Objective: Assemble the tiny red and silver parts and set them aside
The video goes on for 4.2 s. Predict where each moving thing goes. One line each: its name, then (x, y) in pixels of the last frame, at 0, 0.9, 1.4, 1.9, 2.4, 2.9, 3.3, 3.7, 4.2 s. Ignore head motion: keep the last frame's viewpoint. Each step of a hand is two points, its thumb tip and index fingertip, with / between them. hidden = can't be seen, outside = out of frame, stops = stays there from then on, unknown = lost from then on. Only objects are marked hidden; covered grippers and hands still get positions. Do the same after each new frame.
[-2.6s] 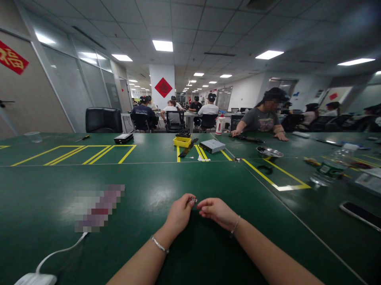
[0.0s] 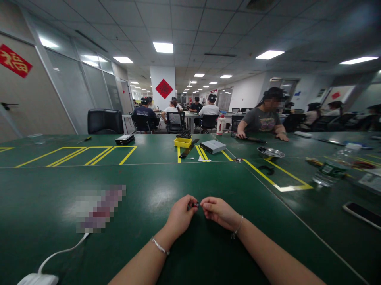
tiny red plastic part: (202, 204) (202, 208) (202, 208) (202, 208) (205, 206) (205, 212) (205, 208) (204, 209) (204, 211)
right hand: (205, 206)/(202, 205) (205, 208)/(202, 204) (205, 210)/(204, 206) (205, 209)/(203, 206) (207, 202)/(203, 207) (208, 216)/(204, 210) (208, 210)/(204, 207) (208, 211)/(204, 207) (209, 215)/(205, 209)

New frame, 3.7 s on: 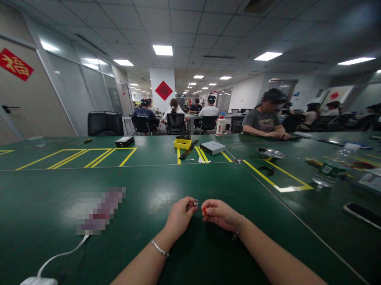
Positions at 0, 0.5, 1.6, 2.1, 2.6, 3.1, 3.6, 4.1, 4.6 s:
left hand: (195, 209)/(197, 205) (194, 211)/(194, 208) (195, 212)/(194, 208) (194, 211)/(198, 203) (196, 208)/(196, 198) (193, 209)/(198, 203) (196, 208)/(199, 206) (197, 211)/(201, 212) (199, 213)/(199, 210)

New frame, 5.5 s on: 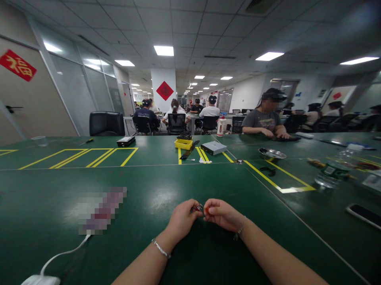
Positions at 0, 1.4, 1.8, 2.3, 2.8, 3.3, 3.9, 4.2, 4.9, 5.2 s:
tiny silver metal part: (200, 208) (193, 229) (202, 225) (201, 221) hidden hidden (201, 216) (225, 210) (274, 199) (292, 194)
tiny red plastic part: (207, 211) (221, 233) (211, 226) (205, 216) (199, 211) (197, 213) (201, 213) (210, 216) (269, 201) (290, 195)
left hand: (199, 214)/(200, 211) (194, 227)/(192, 222) (197, 226)/(202, 225) (201, 229)/(203, 231) (200, 231)/(201, 236) (198, 231)/(200, 240) (202, 234)/(201, 243) (206, 240)/(205, 236) (195, 236)/(195, 217) (191, 227)/(192, 210)
right hand: (210, 212)/(207, 209) (221, 216)/(217, 215) (211, 222)/(208, 216) (206, 227)/(201, 222) (205, 229)/(198, 222) (206, 236)/(198, 223) (205, 232)/(200, 223) (213, 223)/(210, 218) unknown

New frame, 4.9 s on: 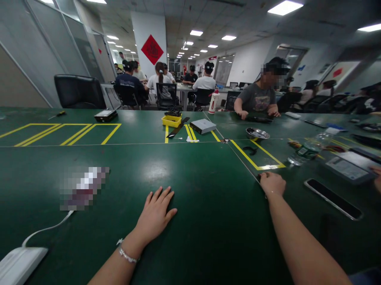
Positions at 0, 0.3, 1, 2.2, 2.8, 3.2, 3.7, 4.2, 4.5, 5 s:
tiny silver metal part: (246, 180) (263, 175) hidden hidden hidden (164, 190) (166, 193) (168, 198) (168, 195) (169, 199)
tiny red plastic part: (241, 183) (261, 178) (261, 178) (261, 178) (234, 182) (211, 186) (175, 192) (172, 200) (173, 201) (175, 199)
left hand: (174, 209)/(175, 193) (171, 202)/(173, 188) (174, 209)/(178, 194) (173, 202)/(176, 199) (157, 189)/(160, 191) (163, 192)/(161, 187) (163, 192)/(169, 191) (171, 202)/(170, 194) (165, 195)/(170, 191) (170, 204)/(169, 199)

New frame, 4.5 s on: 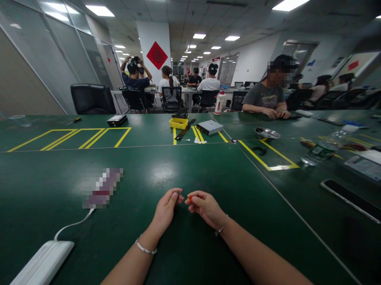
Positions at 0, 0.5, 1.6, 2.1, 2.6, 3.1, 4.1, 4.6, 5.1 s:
tiny silver metal part: (180, 195) (182, 199) (184, 200) (183, 201) (183, 202) (181, 203) (255, 185) (282, 178) (282, 178)
tiny red plastic part: (190, 199) (192, 196) (193, 195) (188, 199) (187, 198) (182, 199) (255, 184) (279, 179) (279, 179)
left hand: (178, 194)/(182, 191) (183, 204)/(182, 198) (186, 205)/(182, 197) (185, 205)/(183, 203) (185, 202)/(184, 205) (184, 202)/(182, 206) (177, 195)/(175, 188) (181, 202)/(181, 187) (186, 207)/(189, 193)
right hand: (194, 197)/(190, 197) (195, 194)/(192, 193) (196, 196)/(194, 193) (190, 199)/(190, 197) (191, 198)/(185, 199) (191, 203)/(183, 201) (279, 176)/(277, 176) (245, 172)/(244, 165) (208, 189)/(203, 181)

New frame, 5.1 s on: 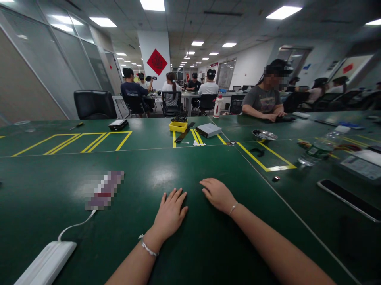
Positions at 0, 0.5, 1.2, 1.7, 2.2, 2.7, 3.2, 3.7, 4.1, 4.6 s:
tiny silver metal part: (277, 178) hidden hidden (186, 203) (179, 191) (173, 192) (175, 193) (183, 196) stops
tiny red plastic part: (274, 180) (274, 180) (274, 180) (274, 180) (249, 185) (220, 191) (187, 198) (190, 196) stops
left hand: (185, 207)/(188, 193) (184, 207)/(187, 195) (184, 206)/(186, 197) (187, 200)/(190, 200) (177, 195)/(177, 190) (174, 194)/(175, 189) (174, 193)/(177, 190) (181, 199)/(182, 192) (184, 203)/(182, 194) (178, 195)/(182, 197)
right hand: (206, 190)/(201, 182) (273, 180)/(268, 175) (261, 172)/(259, 170) (190, 210)/(186, 202) (261, 176)/(264, 169) (259, 178)/(255, 174) (192, 195)/(189, 197) (195, 195)/(191, 195) (196, 194)/(192, 195) (195, 197)/(192, 196)

